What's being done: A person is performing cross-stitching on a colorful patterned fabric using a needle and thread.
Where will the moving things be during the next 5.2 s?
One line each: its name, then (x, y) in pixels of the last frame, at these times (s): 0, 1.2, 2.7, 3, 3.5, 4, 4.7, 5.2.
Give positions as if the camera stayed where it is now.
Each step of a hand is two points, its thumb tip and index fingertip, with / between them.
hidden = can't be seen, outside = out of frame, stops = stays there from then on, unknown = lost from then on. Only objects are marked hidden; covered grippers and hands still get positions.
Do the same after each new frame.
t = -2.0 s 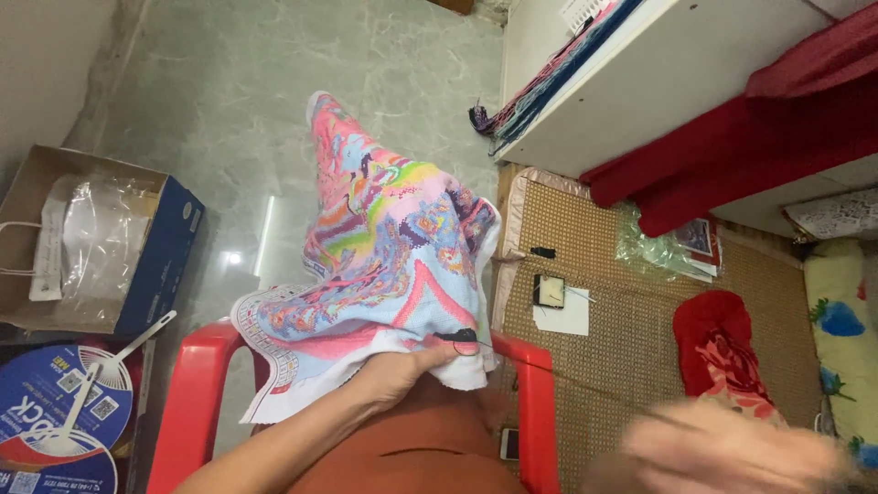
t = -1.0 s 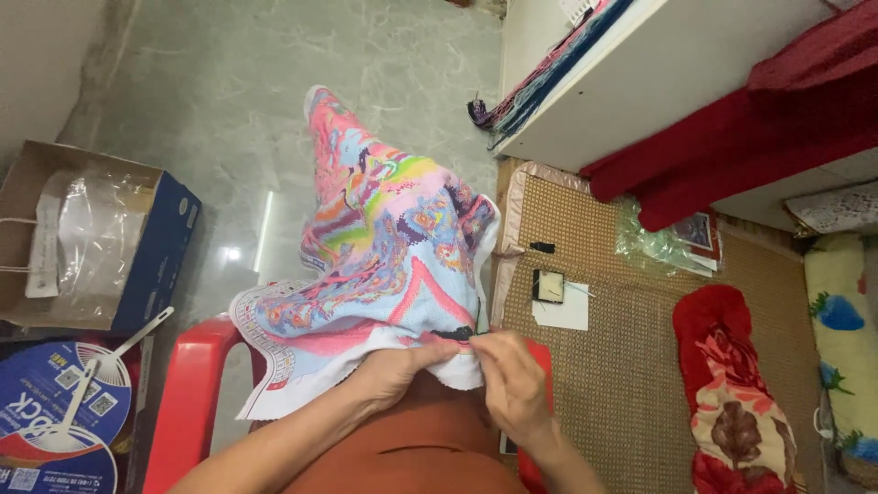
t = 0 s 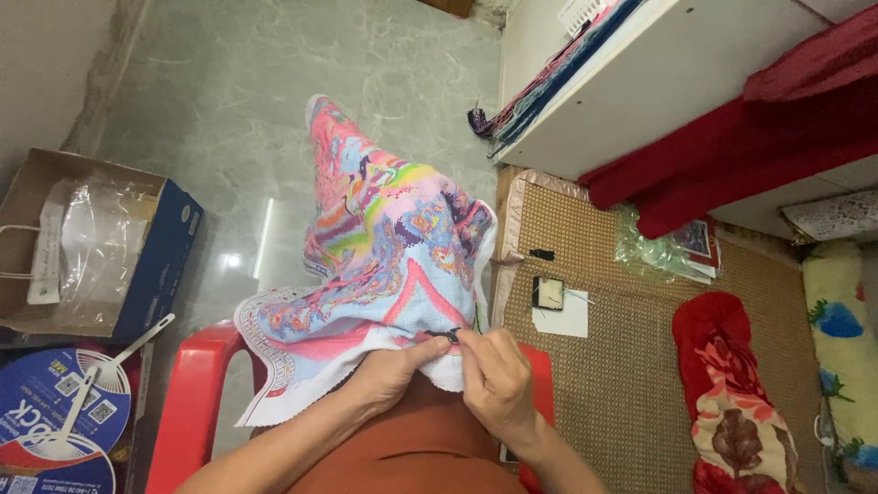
needle with black thread: (456, 336) (451, 334) (460, 350) (451, 348) (445, 346) (451, 328) (616, 201) (448, 329)
left hand: (447, 341)/(437, 346) (443, 329)/(439, 332) (454, 351)/(463, 344) (446, 346)/(438, 366) (443, 354)/(446, 334) (446, 353)/(441, 342) (438, 353)/(442, 348) (437, 342)/(439, 341)
right hand: (468, 339)/(460, 331) (462, 337)/(457, 331) (463, 355)/(463, 342) (460, 347)/(455, 344) (446, 352)/(442, 329) (451, 324)/(452, 331) (666, 187)/(665, 186) (458, 342)/(451, 332)

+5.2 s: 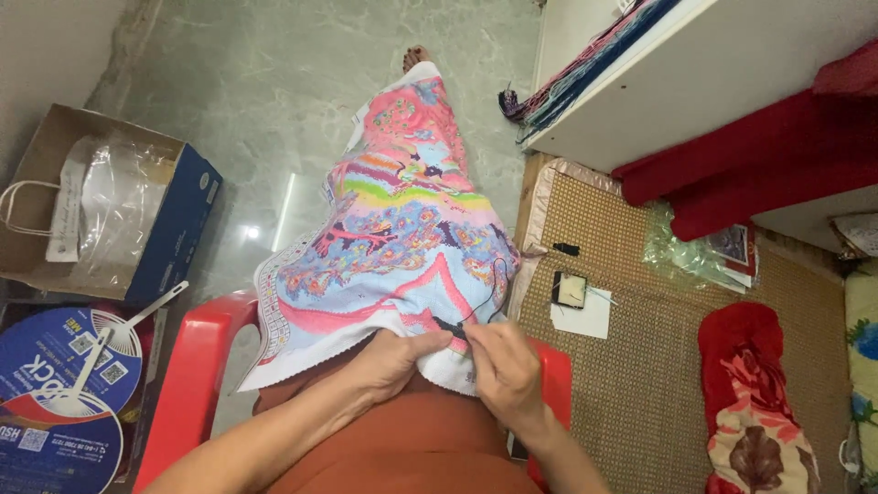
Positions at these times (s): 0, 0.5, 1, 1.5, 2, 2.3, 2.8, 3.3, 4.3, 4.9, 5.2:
needle with black thread: (465, 322) (467, 329) (467, 331) (466, 334) (467, 332) (468, 332) (469, 332) (467, 333) (470, 336) (559, 311) (834, 239)
left hand: (451, 335)/(453, 334) (455, 334)/(455, 336) (457, 336)/(458, 339) (458, 339)/(460, 318) (457, 339)/(458, 331) (459, 339)/(461, 323) (460, 338)/(461, 325) (456, 338)/(464, 340) (469, 356)/(470, 336) (473, 361)/(472, 353) (471, 362)/(469, 348)
right hand: (475, 337)/(468, 326) (479, 339)/(469, 332) (481, 342)/(468, 337) (482, 342)/(470, 336) (480, 340)/(470, 333) (484, 342)/(471, 335) (480, 339)/(472, 331) (477, 338)/(467, 336) (476, 347)/(473, 334) (617, 296)/(607, 297) outside

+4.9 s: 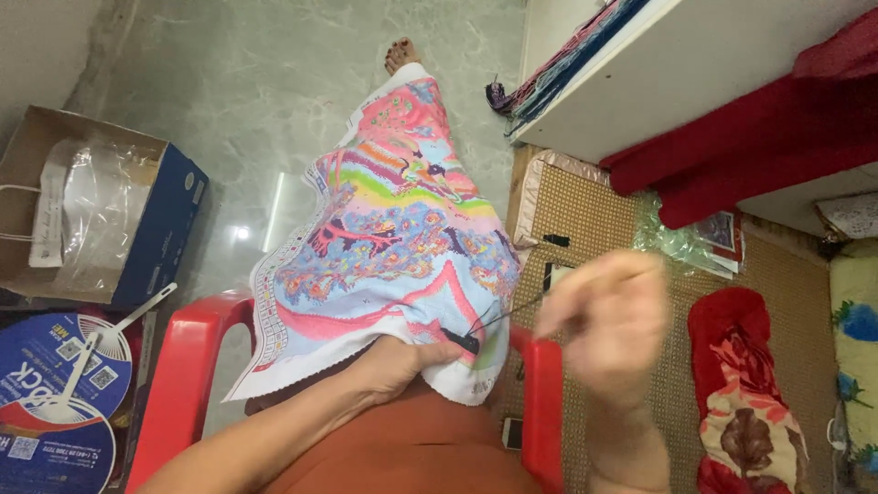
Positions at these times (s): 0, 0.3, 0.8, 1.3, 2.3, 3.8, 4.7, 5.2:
needle with black thread: (546, 298) (812, 220) (476, 340) (470, 340) (470, 330) (468, 325) (558, 424) hidden
right hand: (601, 280)/(593, 282) outside/(865, 217) (494, 351)/(481, 339) (491, 348)/(476, 333) (482, 337)/(473, 326) (475, 326)/(468, 327) (595, 442)/(589, 455) unknown

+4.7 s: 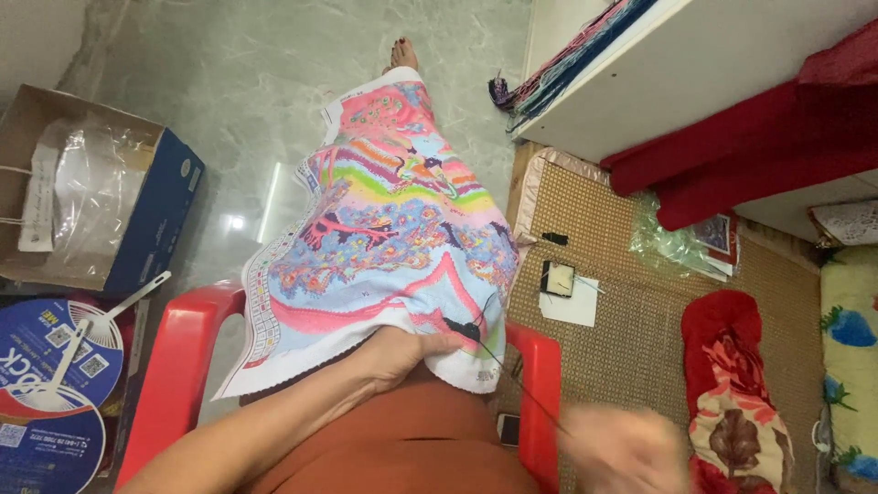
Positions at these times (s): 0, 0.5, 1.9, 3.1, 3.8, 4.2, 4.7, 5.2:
needle with black thread: (558, 425) hidden (471, 338) (466, 332) stops
left hand: (472, 344)/(468, 334) (476, 350)/(470, 337) (464, 345)/(462, 333) (457, 331)/(461, 335) (458, 335)/(459, 325) (455, 326)/(460, 325) (454, 328)/(467, 326) (462, 334)/(468, 324)

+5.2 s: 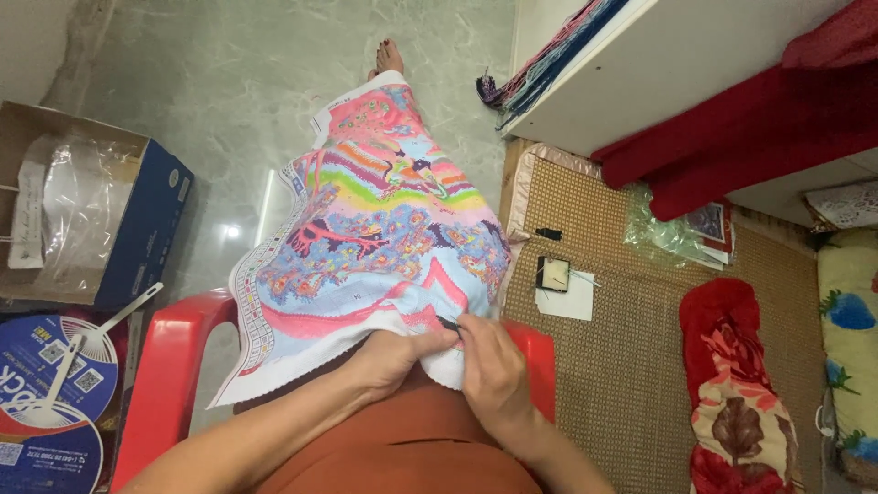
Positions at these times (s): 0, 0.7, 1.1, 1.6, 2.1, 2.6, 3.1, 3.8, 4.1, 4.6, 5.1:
needle with black thread: (457, 324) (466, 298) (770, 169) (453, 326) (456, 325) (454, 325) (454, 326) (458, 320) (459, 324) stops
left hand: (453, 332)/(460, 322) (470, 341)/(452, 314) (450, 336)/(452, 326) (449, 330)/(453, 328) (449, 331)/(449, 329) (449, 332)/(449, 327) (451, 333)/(448, 326) (453, 331)/(451, 328) (447, 320)/(453, 323) (445, 324)/(456, 327) (448, 329)/(457, 327)
right hand: (464, 332)/(462, 318) (489, 278)/(468, 290) (871, 148)/(830, 160) (464, 338)/(454, 325) (468, 330)/(460, 324) (468, 330)/(459, 325) (472, 333)/(457, 328) (472, 327)/(460, 321) (470, 328)/(462, 325) (463, 332)/(455, 329) (468, 333)/(463, 333)

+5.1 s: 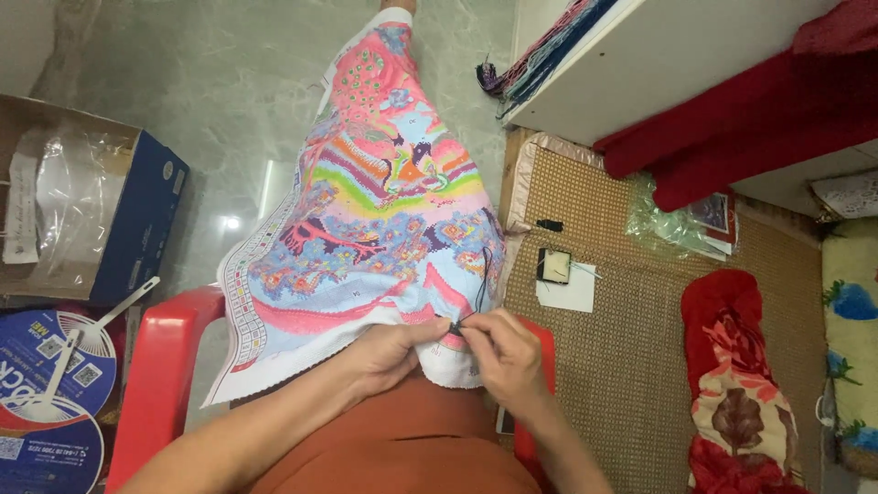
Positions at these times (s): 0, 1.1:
left hand: (447, 325)/(456, 323) (461, 343)/(463, 343)
right hand: (467, 330)/(462, 329) (485, 336)/(481, 331)

